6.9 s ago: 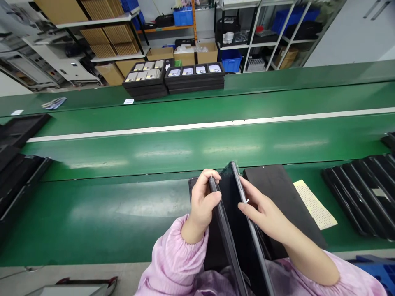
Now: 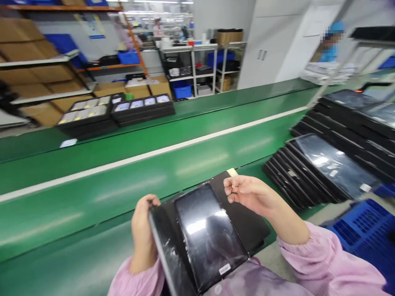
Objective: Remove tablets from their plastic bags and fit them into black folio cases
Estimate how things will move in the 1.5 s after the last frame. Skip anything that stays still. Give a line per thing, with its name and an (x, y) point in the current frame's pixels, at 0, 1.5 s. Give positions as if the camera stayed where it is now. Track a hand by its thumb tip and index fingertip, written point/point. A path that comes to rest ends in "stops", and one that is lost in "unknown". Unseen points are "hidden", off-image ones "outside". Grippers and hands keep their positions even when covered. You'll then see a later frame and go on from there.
black tablet with white label: (170, 255) (184, 274)
left hand: (148, 199)/(156, 203) (153, 201)/(164, 202)
right hand: (236, 194)/(234, 189) (163, 210)/(163, 216)

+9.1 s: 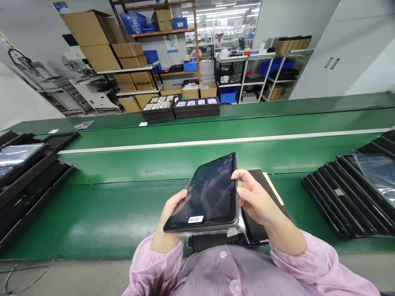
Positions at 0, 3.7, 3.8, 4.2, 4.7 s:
black tablet with white label: (207, 194) (251, 193) (251, 190) (241, 191) (259, 196)
right hand: (237, 186)/(234, 179) (266, 186)/(267, 180) (267, 186)/(266, 177) (259, 194)/(263, 174) (288, 204)/(273, 192)

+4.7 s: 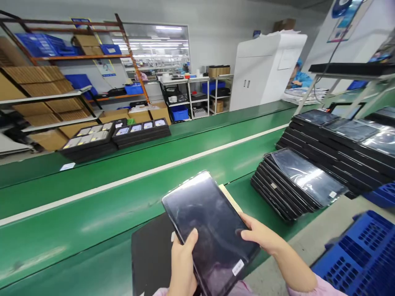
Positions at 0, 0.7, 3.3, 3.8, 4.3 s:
black tablet with white label: (211, 233) (186, 175) hidden (249, 220) (259, 209)
black foam sheet: (154, 255) (165, 249) hidden hidden hidden
left hand: (199, 230)/(190, 224) (144, 238)/(133, 242) unknown
right hand: (237, 234)/(226, 219) (202, 176)/(204, 174) unknown

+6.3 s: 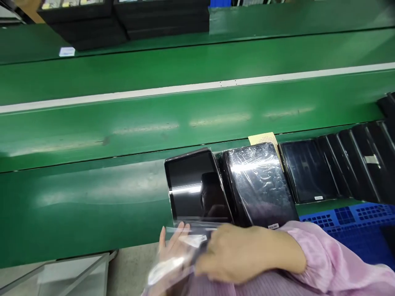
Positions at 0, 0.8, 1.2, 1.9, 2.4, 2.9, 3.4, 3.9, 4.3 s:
black tablet with wrinkled film: (260, 185) (260, 185) (260, 185) (260, 185) (260, 185) (258, 182) (283, 191) (199, 196) (202, 199)
clear plastic film with label: (182, 255) (238, 186) (238, 186) (238, 186) (238, 186) (238, 186) (238, 186) hidden hidden
wrinkled clear plastic film: (260, 185) (260, 185) (260, 185) (249, 190) (243, 141) (254, 180) (278, 185) (200, 192) (203, 194)
left hand: (188, 247)/(195, 242) (263, 223)/(259, 213) (243, 205)/(241, 191) (226, 183)/(235, 171) (222, 180)/(225, 159) (236, 216)/(250, 214) (174, 192)/(167, 183) (177, 188)/(173, 190) (183, 192)/(177, 188)
right hand: (207, 255)/(201, 257) (286, 151)/(280, 147) (257, 142)/(255, 144) (293, 212)/(280, 211) (260, 143)/(265, 150) (267, 173)/(277, 171) (293, 178)/(293, 173) (211, 180)/(215, 174) (210, 187)/(218, 177)

